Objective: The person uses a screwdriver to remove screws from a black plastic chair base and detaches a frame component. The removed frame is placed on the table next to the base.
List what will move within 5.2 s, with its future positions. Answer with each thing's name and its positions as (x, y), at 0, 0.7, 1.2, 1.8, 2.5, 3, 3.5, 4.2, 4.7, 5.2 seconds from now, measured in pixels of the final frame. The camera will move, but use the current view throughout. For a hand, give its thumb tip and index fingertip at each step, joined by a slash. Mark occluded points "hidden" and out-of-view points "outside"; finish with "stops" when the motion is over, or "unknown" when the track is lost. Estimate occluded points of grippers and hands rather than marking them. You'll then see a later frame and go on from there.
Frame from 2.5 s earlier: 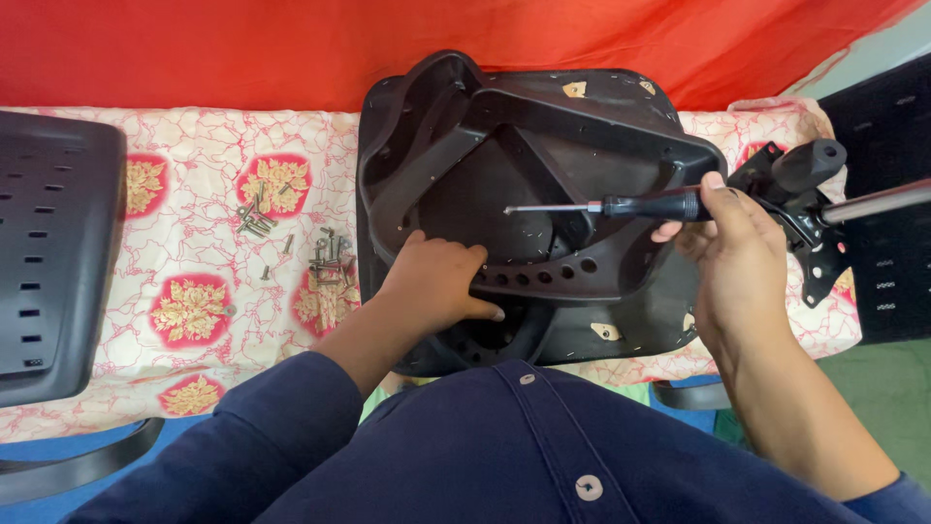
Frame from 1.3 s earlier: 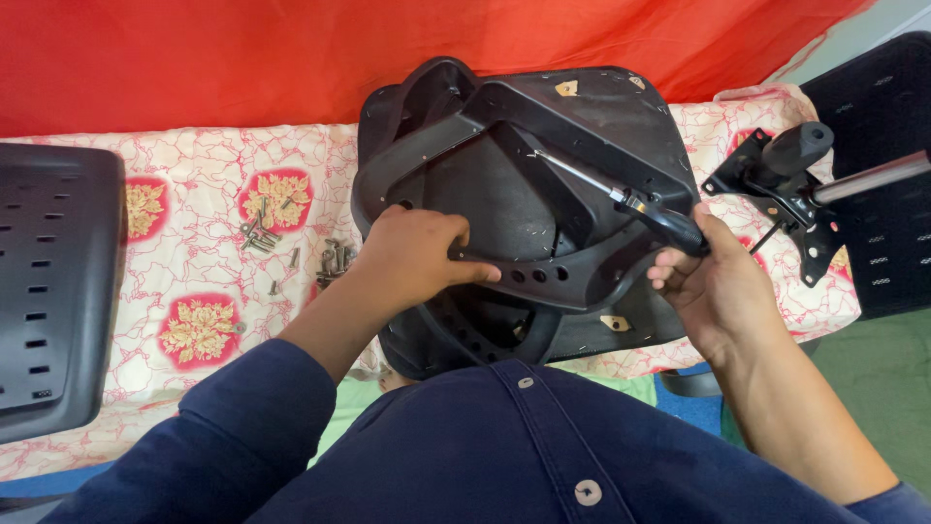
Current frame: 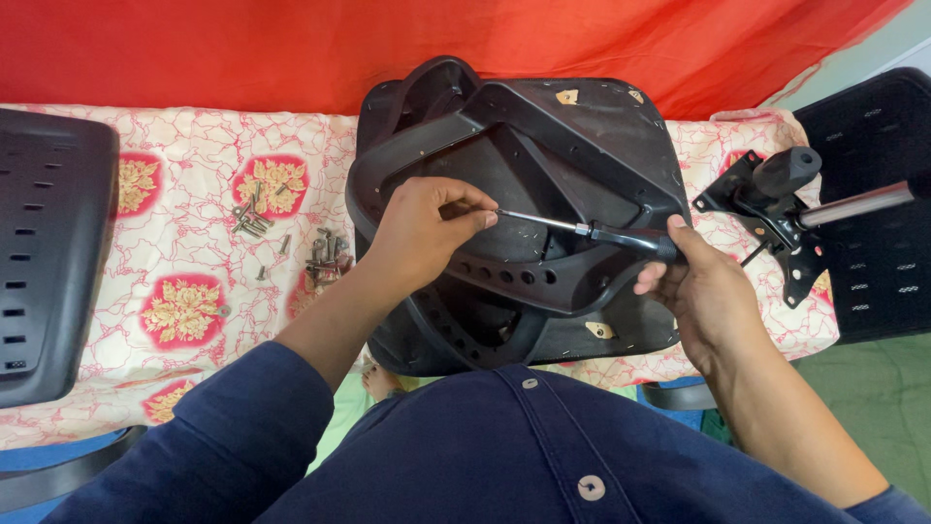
black-handled screwdriver: (602, 233) (608, 242) (601, 239) (654, 224) (635, 230) (632, 230) (601, 218) (578, 220) (601, 217) (610, 222)
black plastic loop armrest frame: (527, 119) (527, 119) (527, 119) (517, 118) (512, 115) (514, 112) (509, 118) (506, 117) (529, 114) (534, 116)
left hand: (491, 218)/(492, 208) (493, 234)/(494, 226) (504, 250)/(505, 214) (510, 316)/(506, 266) (501, 321)/(522, 272) (502, 320)/(523, 272) (500, 323)/(518, 276) (500, 323)/(520, 275) (516, 316)/(528, 268) (555, 331)/(522, 265)
right hand: (679, 220)/(652, 245) (679, 217)/(660, 250) (675, 212)/(655, 247) (731, 175)/(731, 211) (655, 188)/(667, 204) (646, 191)/(660, 206) (656, 147)/(603, 150) (620, 130)/(612, 159) (667, 154)/(636, 164) (659, 157)/(650, 158)

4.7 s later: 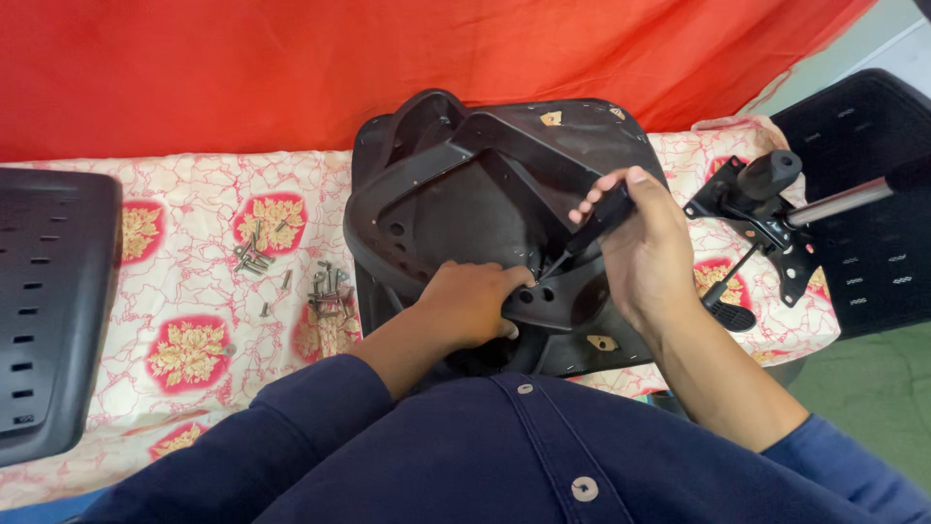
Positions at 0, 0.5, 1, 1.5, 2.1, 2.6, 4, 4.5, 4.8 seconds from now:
black-handled screwdriver: (585, 236) (595, 239) (594, 239) (608, 233) (623, 246) (604, 243) (595, 222) (603, 227) (612, 227)
black plastic loop armrest frame: (509, 143) (514, 144) (518, 144) (520, 144) (528, 145) (519, 147) (518, 142) (526, 139) (532, 138)
left hand: (514, 337)/(521, 288) (553, 349)/(516, 285) (549, 347)/(517, 287) (550, 350)/(518, 290) (556, 350)/(522, 288) (546, 356)/(515, 301) (516, 337)/(512, 287) (522, 331)/(517, 286) (524, 333)/(519, 292)
right hand: (640, 172)/(612, 184) (633, 175)/(625, 176) (620, 178)/(629, 199) (667, 173)/(622, 185) (675, 176)/(653, 197) (634, 180)/(641, 205) (641, 163)/(616, 178) (643, 162)/(655, 186) (670, 165)/(644, 177)

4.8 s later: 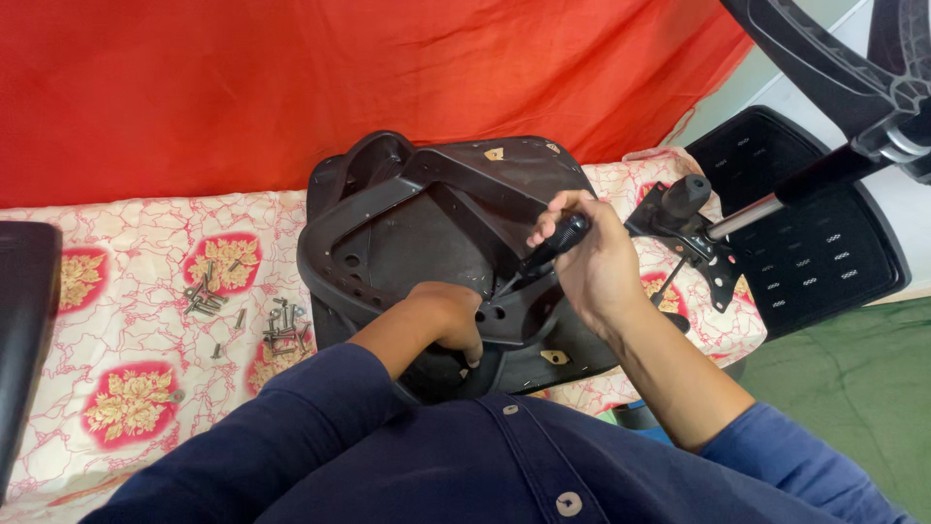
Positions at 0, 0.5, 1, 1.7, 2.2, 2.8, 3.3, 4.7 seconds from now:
black-handled screwdriver: (538, 258) (530, 261) (525, 264) (497, 260) (498, 274) (494, 287) (463, 294) (478, 288)
black plastic loop armrest frame: (460, 175) (458, 176) (449, 178) (428, 180) (427, 186) (410, 190) (404, 197) (405, 196)
left hand: (470, 366)/(463, 324) (471, 365)/(465, 320) (462, 367)/(453, 325) (442, 378)/(437, 330) (440, 384)/(434, 335) (437, 395)/(434, 341) (421, 401)/(421, 350) (420, 400)/(422, 351)
right hand: (583, 197)/(561, 209) (543, 214)/(549, 229) (535, 208)/(540, 217) (525, 206)/(506, 218) (513, 214)/(514, 228) (548, 226)/(526, 241) (475, 245)/(489, 244) (521, 233)/(488, 241)

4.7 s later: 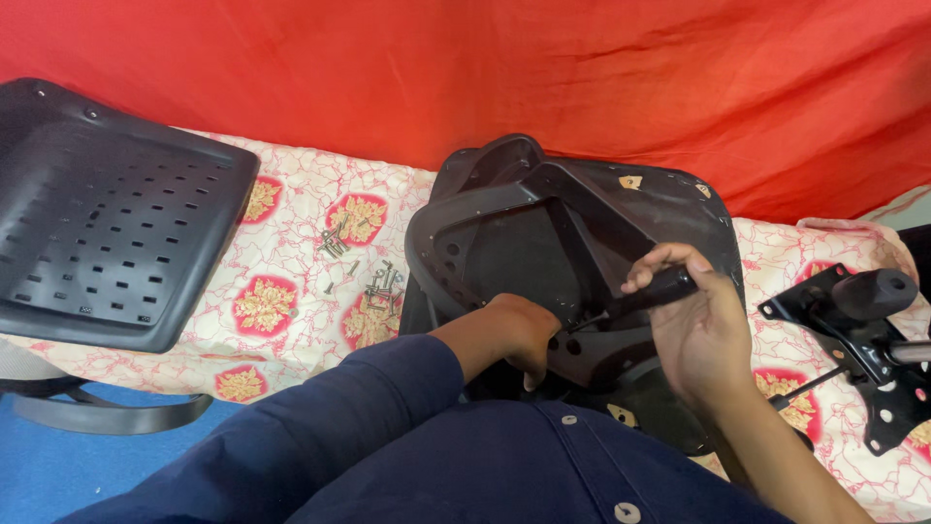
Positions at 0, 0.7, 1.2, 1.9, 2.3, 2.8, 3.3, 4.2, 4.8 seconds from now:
black-handled screwdriver: (628, 304) (633, 299) (615, 302) (616, 287) (609, 292) (622, 295) (640, 281) (638, 292) (647, 304)
black plastic loop armrest frame: (573, 196) (572, 194) (569, 194) (574, 196) (574, 197) (574, 194) (580, 192) (583, 197) (592, 195)
right hand: (697, 264)/(655, 262) (677, 241)/(677, 266) (683, 230)/(655, 275) (656, 230)/(647, 247) (634, 236)/(616, 259) (682, 221)/(662, 255) (722, 229)/(675, 238) (670, 236)/(680, 259) (640, 302)/(685, 292)

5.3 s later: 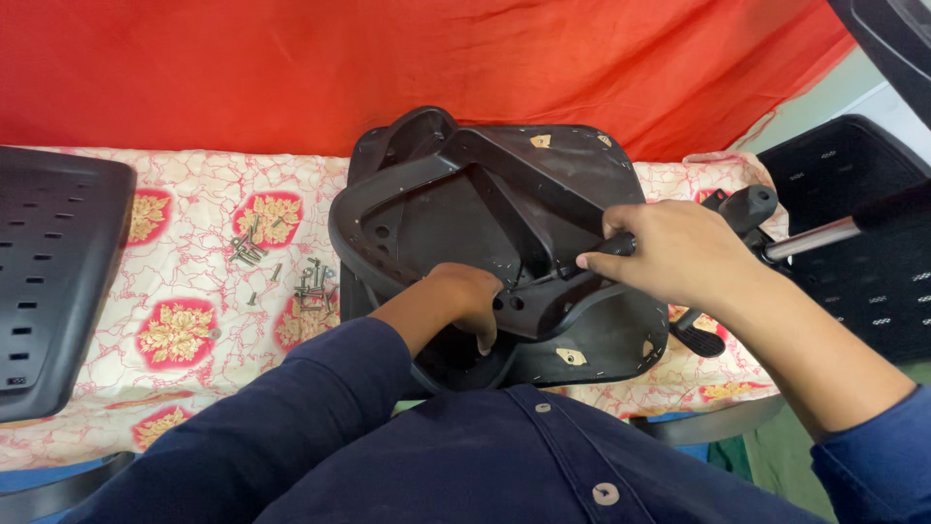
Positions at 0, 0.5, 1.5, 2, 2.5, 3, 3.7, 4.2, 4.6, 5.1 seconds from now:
black-handled screwdriver: (582, 263) (558, 276) (549, 288) (555, 289) (543, 284) (546, 290) (632, 289) (665, 295) (669, 287) (556, 285)
left hand: (480, 353)/(484, 306) (478, 365)/(487, 318) (484, 368)/(485, 332) (483, 364)/(487, 324) (483, 364)/(485, 328) (485, 367)/(487, 326) (485, 365)/(489, 322) (486, 359)/(487, 319) (479, 362)/(483, 317) (451, 365)/(459, 316)
right hand: (589, 268)/(623, 248) (564, 258)/(605, 256) (551, 301)/(574, 287) (553, 309)/(590, 281) (545, 297)/(565, 282) (546, 278)/(576, 280) (650, 304)/(677, 293) (673, 311)/(697, 301) (688, 303)/(711, 290) (558, 299)/(575, 278)

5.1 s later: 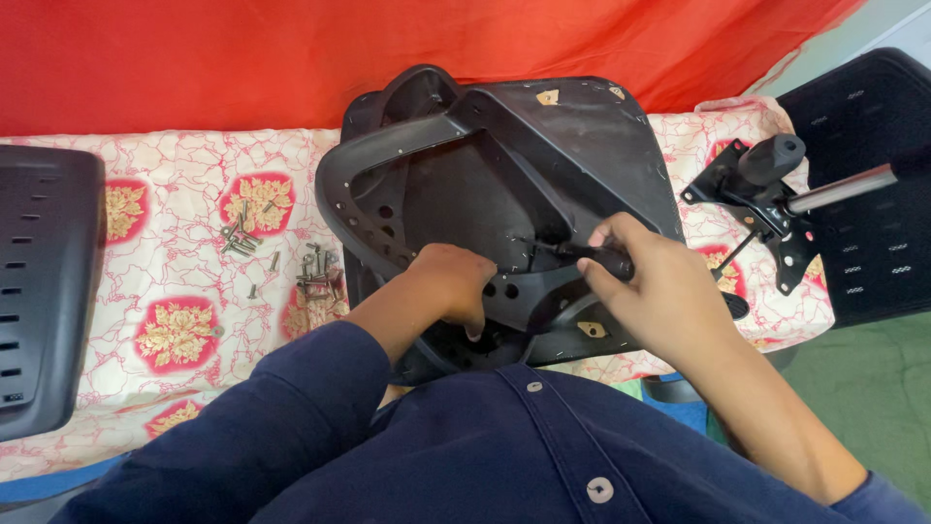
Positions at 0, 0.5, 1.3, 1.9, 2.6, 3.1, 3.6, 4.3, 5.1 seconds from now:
black-handled screwdriver: (579, 253) (567, 256) (685, 251) (685, 254) (667, 253) (680, 256) (674, 258) (666, 256) (676, 242)
left hand: (471, 339)/(476, 289) (465, 334)/(480, 275) (553, 251)/(549, 229) (583, 247)/(582, 239) (578, 275)/(575, 244) (591, 302)/(577, 248) (581, 339)/(568, 276) (582, 331)/(569, 278) (592, 323)/(574, 277)
right hand: (582, 268)/(598, 245) (573, 271)/(589, 246) (748, 252)/(733, 255) (753, 253)/(741, 253) (725, 240)/(710, 244) (721, 238)/(717, 245) (711, 239)/(706, 245) (697, 240)/(698, 243) (716, 223)/(725, 226)

